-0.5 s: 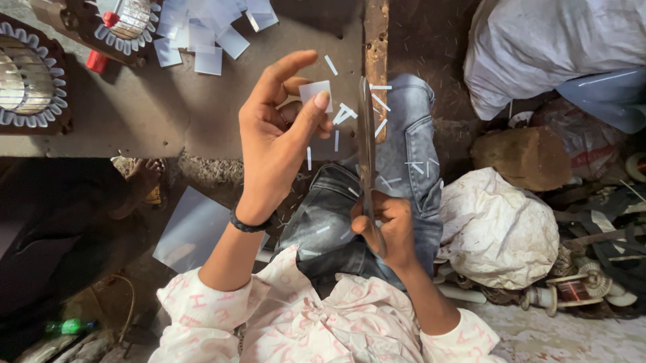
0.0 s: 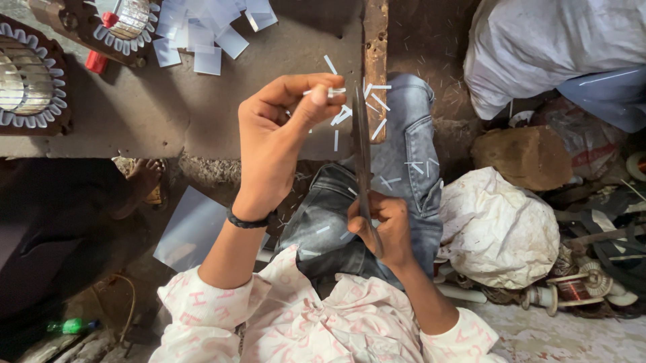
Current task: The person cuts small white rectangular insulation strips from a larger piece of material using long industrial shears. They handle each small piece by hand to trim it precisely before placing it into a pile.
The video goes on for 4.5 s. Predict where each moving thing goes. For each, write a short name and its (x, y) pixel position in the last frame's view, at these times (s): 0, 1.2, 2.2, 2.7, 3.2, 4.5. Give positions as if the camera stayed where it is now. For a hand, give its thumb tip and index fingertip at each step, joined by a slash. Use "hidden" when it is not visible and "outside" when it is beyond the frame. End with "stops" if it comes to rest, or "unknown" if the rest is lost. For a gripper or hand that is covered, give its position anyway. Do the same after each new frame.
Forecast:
small white insulation piece: (325, 92) (342, 103) (344, 105) (272, 45) hidden hidden
left hand: (324, 94)/(332, 84) (348, 108)/(343, 85) (348, 110)/(344, 88) (272, 60)/(262, 42) (230, 11)/(228, 1) (305, 68)/(297, 53)
right hand: (348, 228)/(355, 221) (339, 223)/(352, 217) (343, 213)/(352, 218) (348, 214)/(351, 220) (343, 212)/(351, 218) (339, 215)/(351, 219)

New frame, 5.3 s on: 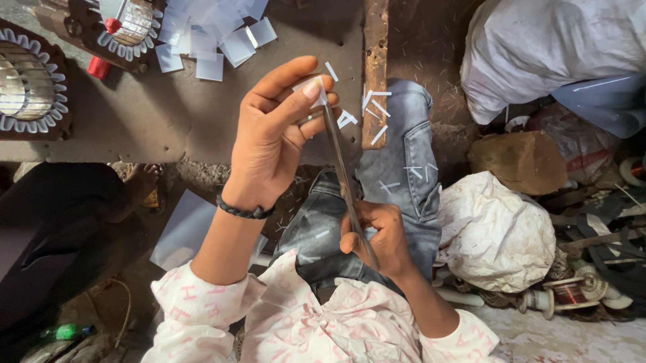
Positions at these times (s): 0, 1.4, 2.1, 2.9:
long metal shears: (343, 176) (351, 181) (354, 179) (356, 172)
small white insulation piece: (313, 93) (309, 94) (333, 110) (327, 89)
left hand: (310, 91)/(313, 63) (308, 92)/(312, 75) (336, 110)/(340, 90) (331, 97)/(328, 68)
right hand: (338, 244)/(349, 233) (343, 247)/(353, 235) (342, 241)/(352, 232) (336, 225)/(354, 216)

